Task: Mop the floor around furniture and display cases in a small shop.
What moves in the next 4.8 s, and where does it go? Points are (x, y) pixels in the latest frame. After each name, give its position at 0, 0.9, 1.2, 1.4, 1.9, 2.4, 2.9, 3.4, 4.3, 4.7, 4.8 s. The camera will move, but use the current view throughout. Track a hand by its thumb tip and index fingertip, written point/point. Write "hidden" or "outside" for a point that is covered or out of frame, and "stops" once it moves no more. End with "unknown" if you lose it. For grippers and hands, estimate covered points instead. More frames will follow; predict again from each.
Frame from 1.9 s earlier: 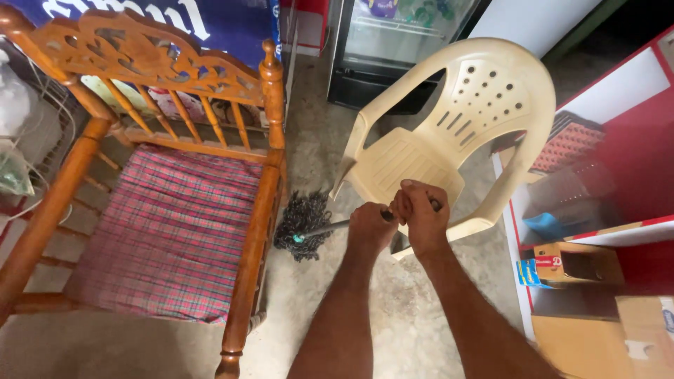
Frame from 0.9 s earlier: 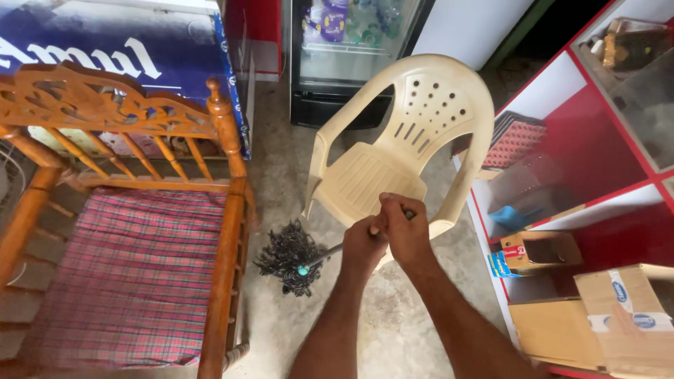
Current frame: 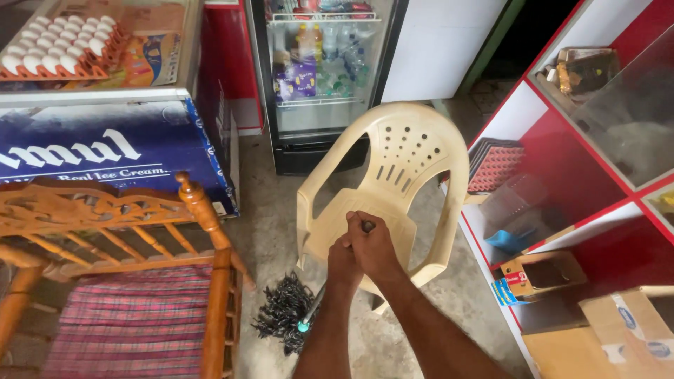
black string mop with grey handle: (310, 314) (333, 194) (320, 185) (320, 185) (311, 175) (284, 168) (282, 176) (289, 178) (332, 295) (305, 309) (307, 310)
beige plastic armchair: (381, 198) (381, 198) (381, 198) (381, 198) (373, 185) (321, 168) (310, 171) stops
left hand: (370, 236)/(366, 242) (340, 190)/(338, 198) (327, 184)/(324, 199) (325, 189)/(322, 203) (315, 178)/(313, 187) (296, 174)/(296, 189) (293, 181)/(292, 197) (307, 216)/(305, 223) (356, 245)/(356, 248) (345, 256)/(345, 267) (347, 261)/(346, 270)
right hand: (350, 213)/(351, 235) (342, 178)/(338, 185) (321, 181)/(323, 181) (308, 174)/(310, 173) (281, 179)/(281, 174) (268, 198)/(261, 188) (297, 126)/(268, 141) (308, 136)/(285, 172) (351, 197)/(354, 221) (329, 224)/(334, 251) (325, 227)/(333, 253)

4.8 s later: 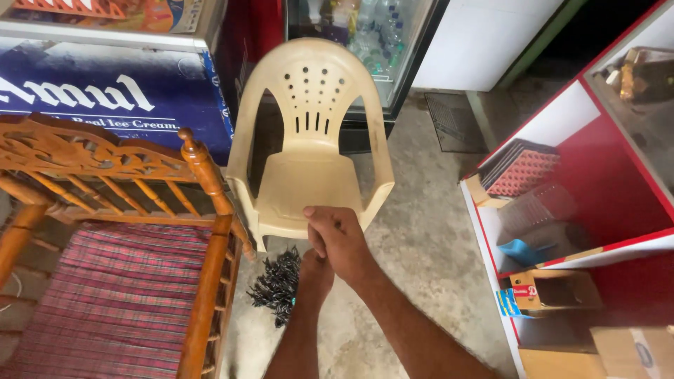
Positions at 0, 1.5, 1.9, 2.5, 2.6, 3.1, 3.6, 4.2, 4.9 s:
black string mop with grey handle: (284, 293) (409, 298) (442, 281) (440, 218) (436, 210) (478, 173) (408, 171) (450, 142) (416, 155)
left hand: (335, 247)/(334, 256) (462, 287)/(451, 283) (486, 290)/(478, 289) (472, 226)/(466, 229) (469, 222)/(465, 226) (505, 188)/(499, 188) (425, 186)/(419, 189) (487, 145)/(483, 148) (441, 166)/(433, 172)
right hand: (308, 210)/(314, 239) (475, 250)/(475, 281) (507, 252)/(506, 279) (544, 203)/(537, 230) (541, 194)/(538, 219) (546, 144)/(547, 165) (494, 150)/(494, 164) (539, 91)/(541, 107) (500, 129)/(499, 139)

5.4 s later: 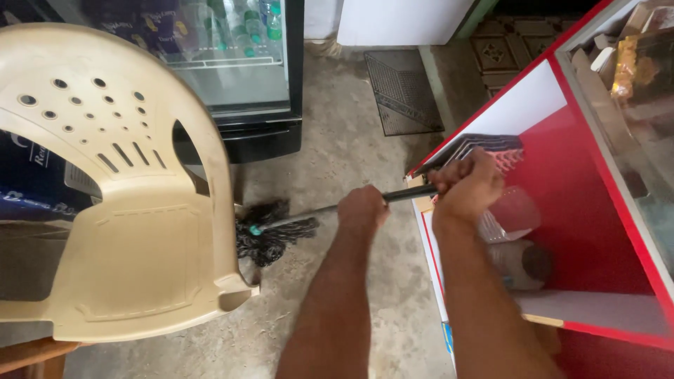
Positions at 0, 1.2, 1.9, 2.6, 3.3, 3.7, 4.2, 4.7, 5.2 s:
black string mop with grey handle: (311, 215) (246, 258) (288, 233) (320, 232) (292, 259) (327, 250) (291, 263) (287, 300) (306, 376)
left hand: (386, 208)/(375, 205) (295, 259)/(285, 260) (356, 226)/(351, 228) (393, 216)/(388, 216) (338, 250)/(333, 253) (394, 201)/(382, 211) (362, 210)/(361, 207) (380, 250)/(377, 250) (390, 328)/(381, 327)
right hand: (477, 153)/(471, 177) (361, 222)/(355, 240) (446, 184)/(437, 197) (515, 152)/(486, 167) (427, 201)/(411, 213) (494, 103)/(457, 136) (378, 152)/(367, 191) (352, 248)/(346, 237) outside

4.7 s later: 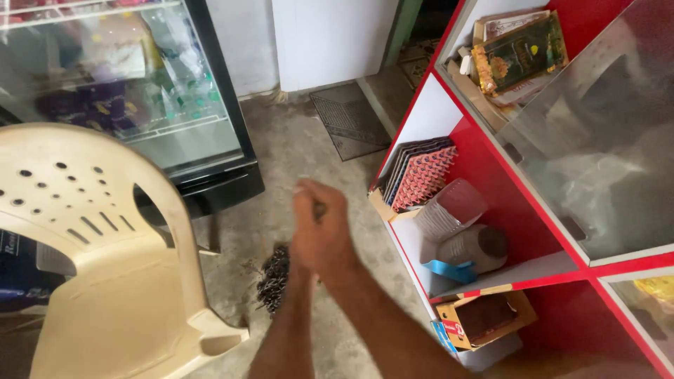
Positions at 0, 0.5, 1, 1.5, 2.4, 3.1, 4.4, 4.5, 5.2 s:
black string mop with grey handle: (278, 274) (299, 313) (329, 350) (344, 364) outside outside outside outside outside
left hand: (351, 231)/(351, 235) (363, 278)/(358, 282) (394, 295)/(391, 305) (406, 316)/(404, 317) outside outside outside outside outside
right hand: (299, 193)/(297, 192) (339, 267)/(345, 295) (435, 285)/(438, 319) (423, 319)/(428, 351) outside outside outside outside outside

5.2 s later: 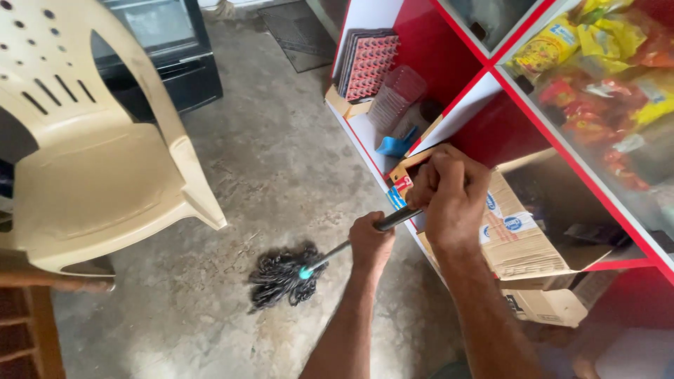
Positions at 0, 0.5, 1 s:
black string mop with grey handle: (329, 256) (393, 198) (318, 284)
left hand: (389, 220)/(386, 227) (429, 217)/(427, 215) (392, 247)/(385, 248)
right hand: (445, 154)/(445, 185) (444, 215)/(439, 229) (448, 192)/(454, 221)

